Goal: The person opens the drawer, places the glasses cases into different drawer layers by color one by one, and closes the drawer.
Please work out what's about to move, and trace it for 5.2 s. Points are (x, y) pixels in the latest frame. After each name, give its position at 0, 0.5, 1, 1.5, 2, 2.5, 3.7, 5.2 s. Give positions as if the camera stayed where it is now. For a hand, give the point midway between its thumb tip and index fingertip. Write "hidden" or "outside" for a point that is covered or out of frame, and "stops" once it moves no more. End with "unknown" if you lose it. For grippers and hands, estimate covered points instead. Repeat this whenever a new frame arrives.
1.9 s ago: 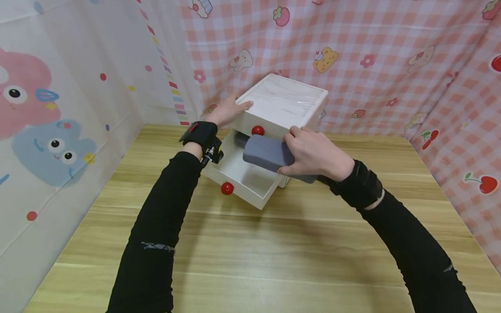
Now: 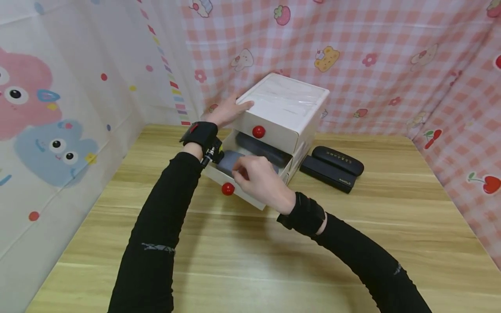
white drawer with red knob: (246, 173) (246, 173) (246, 173) (249, 169) (254, 159) (259, 153) stops
right hand: (233, 173) (222, 201) (222, 191) (226, 182) (238, 166) (248, 158) (253, 152) (255, 171)

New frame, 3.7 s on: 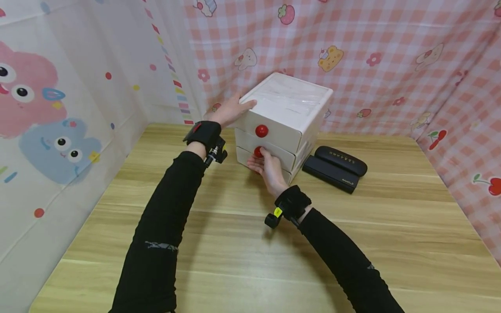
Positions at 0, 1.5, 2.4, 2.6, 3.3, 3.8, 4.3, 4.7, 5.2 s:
white drawer with red knob: (261, 169) (263, 169) (263, 170) (260, 170) (257, 172) (253, 177) stops
right hand: (256, 152) (258, 170) (254, 168) (251, 171) (243, 181) (235, 191) (232, 196) (233, 206) (258, 218)

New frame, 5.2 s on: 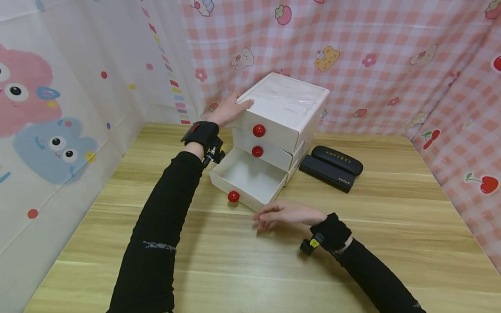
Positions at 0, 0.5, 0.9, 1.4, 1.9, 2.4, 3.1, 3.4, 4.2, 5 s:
black rectangular glasses case: (327, 173) (327, 173) (326, 172) (326, 172) (326, 173) (327, 178) (327, 188) (323, 188) (281, 176) (248, 172)
right hand: (256, 217) (297, 177) (314, 169) (319, 173) (320, 174) (323, 180) (326, 189) (324, 189) (287, 179) (254, 173)

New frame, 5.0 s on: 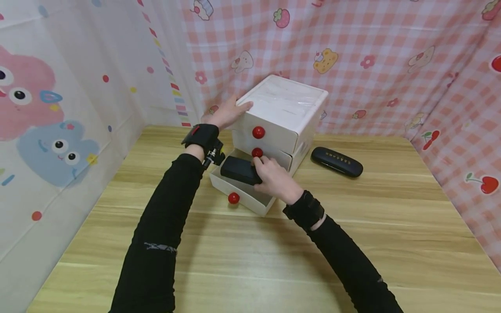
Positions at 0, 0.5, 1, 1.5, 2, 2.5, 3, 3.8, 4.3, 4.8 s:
black rectangular glasses case: (247, 173) (248, 176) (254, 176) (255, 172) (258, 171) stops
right hand: (253, 175) (252, 178) (255, 179) (255, 178) (249, 185) (251, 181) (277, 174) (324, 158) (327, 160) (328, 164)

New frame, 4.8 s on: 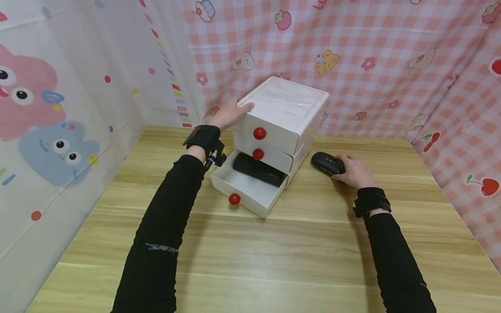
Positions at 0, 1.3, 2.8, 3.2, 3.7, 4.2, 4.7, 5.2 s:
black oval glasses case with gold lettering: (336, 167) (299, 181) (250, 184) stops
right hand: (328, 166) (299, 183) (246, 182) (245, 182) (245, 182) (229, 192) stops

